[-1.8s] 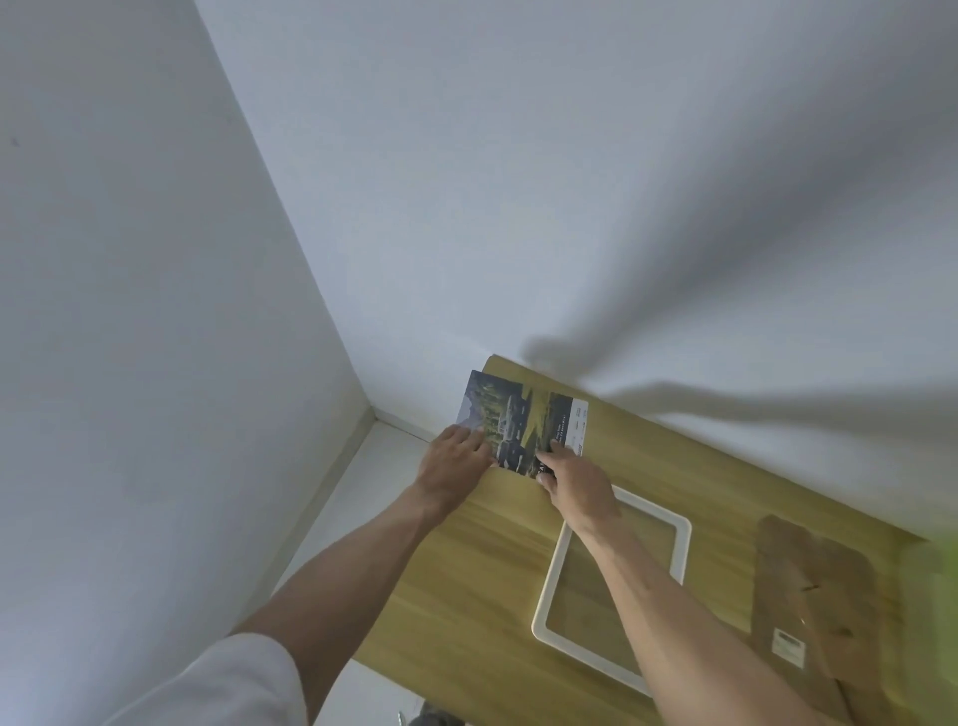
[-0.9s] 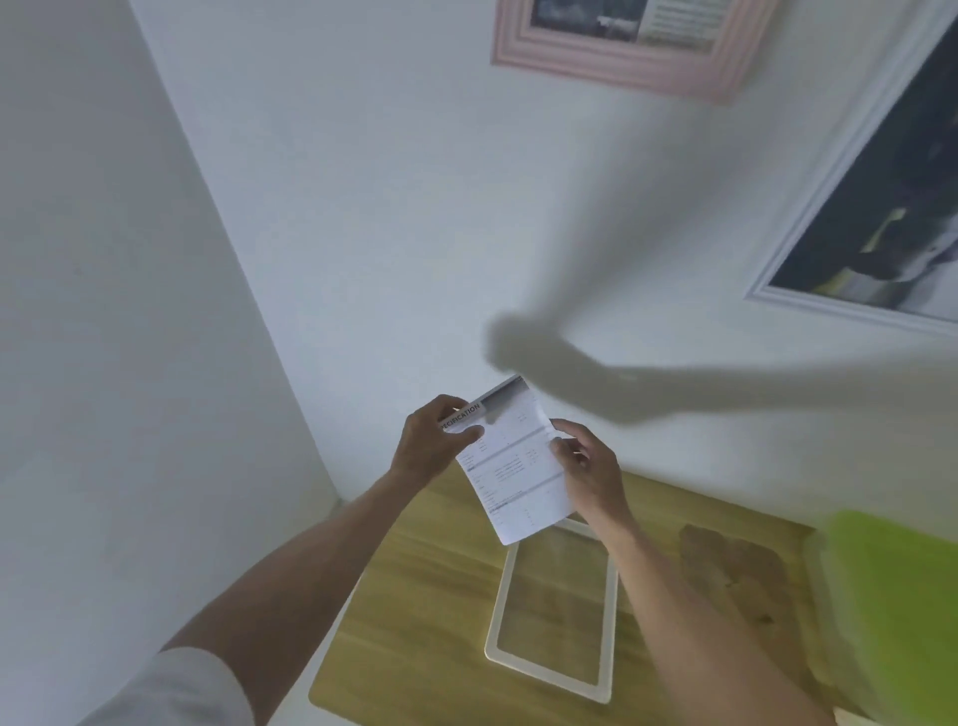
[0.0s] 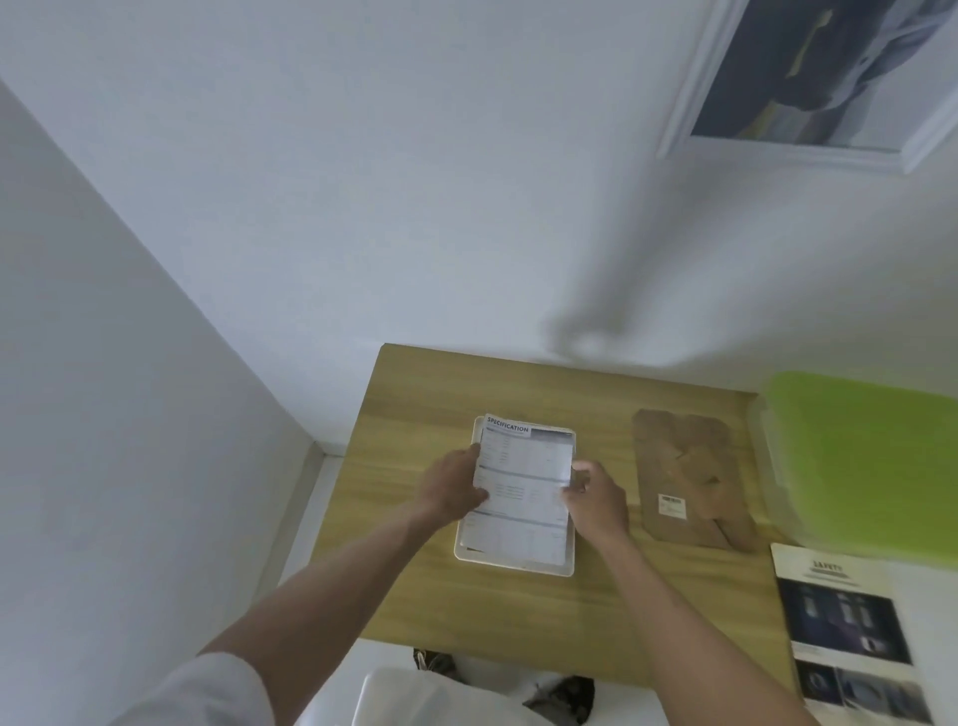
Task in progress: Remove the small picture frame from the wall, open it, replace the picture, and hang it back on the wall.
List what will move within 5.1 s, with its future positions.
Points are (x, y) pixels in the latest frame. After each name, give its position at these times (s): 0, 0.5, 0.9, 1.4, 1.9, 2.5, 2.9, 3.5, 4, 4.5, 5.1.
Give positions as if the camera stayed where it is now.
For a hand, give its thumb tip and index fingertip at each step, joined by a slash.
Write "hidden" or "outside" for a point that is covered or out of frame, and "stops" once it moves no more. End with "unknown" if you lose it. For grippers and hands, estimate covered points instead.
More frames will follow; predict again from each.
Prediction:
car picture sheet with specification text on the back: (522, 491) (519, 495) (520, 493) (520, 494) (537, 510) (537, 510) (537, 510) hidden hidden hidden hidden
brown frame backing board: (693, 479) (693, 479) (693, 479) (693, 479) (693, 479) (659, 470) (553, 472) (519, 493) (521, 497) stops
left hand: (483, 495)/(484, 467) (487, 496)/(474, 458) (487, 490)/(477, 451) (490, 482)/(477, 445) (651, 496)/(631, 465) (621, 479)/(620, 461) (502, 512)/(512, 470) (459, 533)/(485, 493) (468, 544)/(460, 537) (471, 530)/(462, 515) (476, 524)/(508, 430)
right hand: (569, 491)/(569, 470) (559, 492)/(571, 461) (560, 491)/(573, 460) (567, 489)/(584, 460) (718, 508)/(746, 479) (708, 502)/(716, 482) (599, 524)/(611, 476) (555, 546)/(576, 499) (559, 555)/(575, 510) (563, 551)/(575, 552) (558, 551)/(547, 440)

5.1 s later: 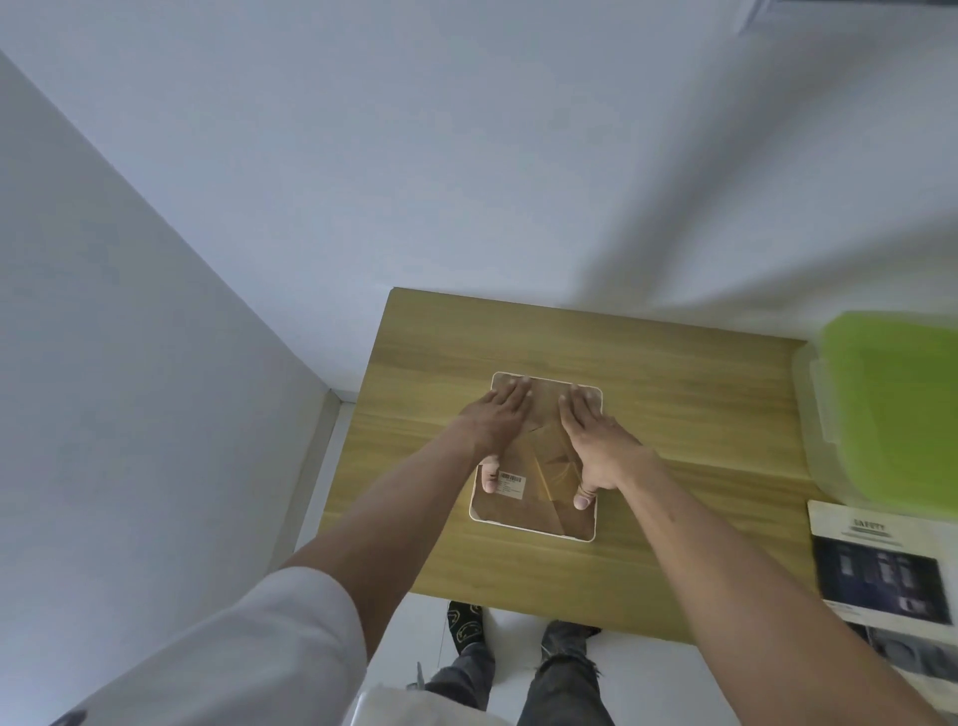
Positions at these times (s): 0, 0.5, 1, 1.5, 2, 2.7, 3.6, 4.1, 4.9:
car picture sheet with specification text on the back: hidden hidden hidden hidden (935, 419) outside hidden hidden hidden
small white picture frame: (537, 457) (537, 457) (543, 457) (622, 447) (901, 441) outside hidden hidden hidden
brown frame backing board: (539, 457) (538, 454) (542, 459) (636, 455) hidden hidden hidden hidden hidden
left hand: (491, 478)/(525, 381) (493, 490)/(523, 382) (504, 451)/(482, 413) (617, 443)/(635, 419) outside outside unknown
right hand: (577, 506)/(568, 391) (577, 504)/(566, 393) (593, 468)/(602, 446) (698, 422)/(696, 405) outside unknown

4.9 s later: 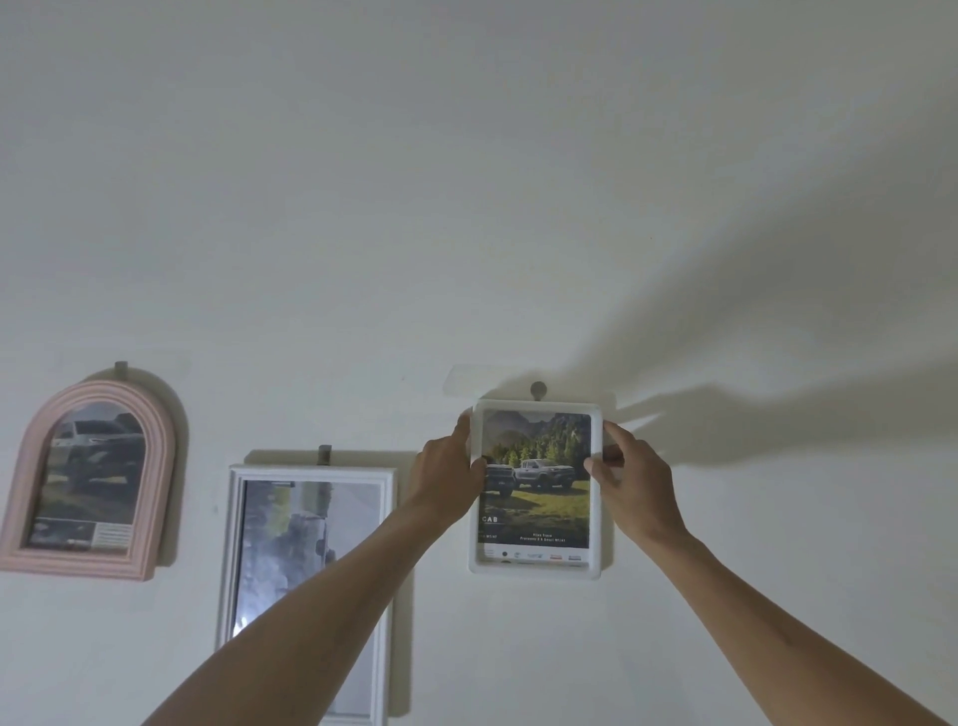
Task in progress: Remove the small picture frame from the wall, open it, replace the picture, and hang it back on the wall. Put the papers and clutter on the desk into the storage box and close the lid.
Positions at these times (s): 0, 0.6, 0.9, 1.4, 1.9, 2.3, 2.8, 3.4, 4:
left hand: (479, 458)/(474, 406) (480, 476)/(460, 443) (500, 628)/(482, 590) outside outside outside outside outside outside
right hand: (589, 460)/(594, 429) (602, 497)/(622, 465) (625, 637)/(644, 602) outside outside outside outside outside outside

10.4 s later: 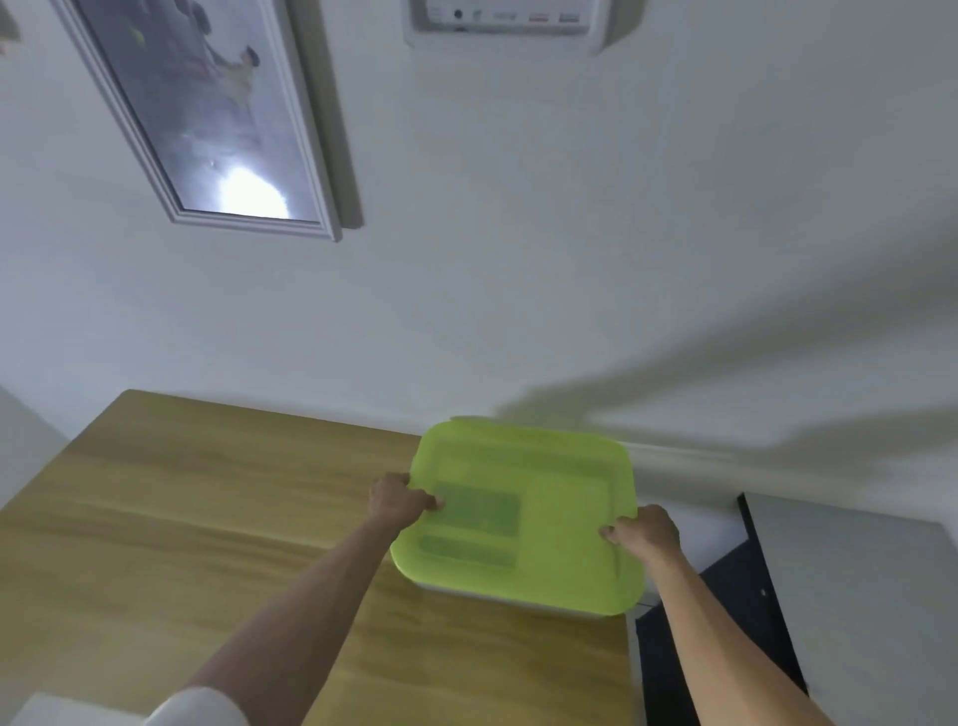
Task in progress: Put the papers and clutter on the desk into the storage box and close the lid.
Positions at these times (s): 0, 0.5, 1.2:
left hand: (445, 504)/(422, 491) (441, 503)/(406, 480) (442, 513)/(435, 463)
right hand: (605, 535)/(621, 543) (596, 537)/(625, 540) (592, 541)/(609, 503)

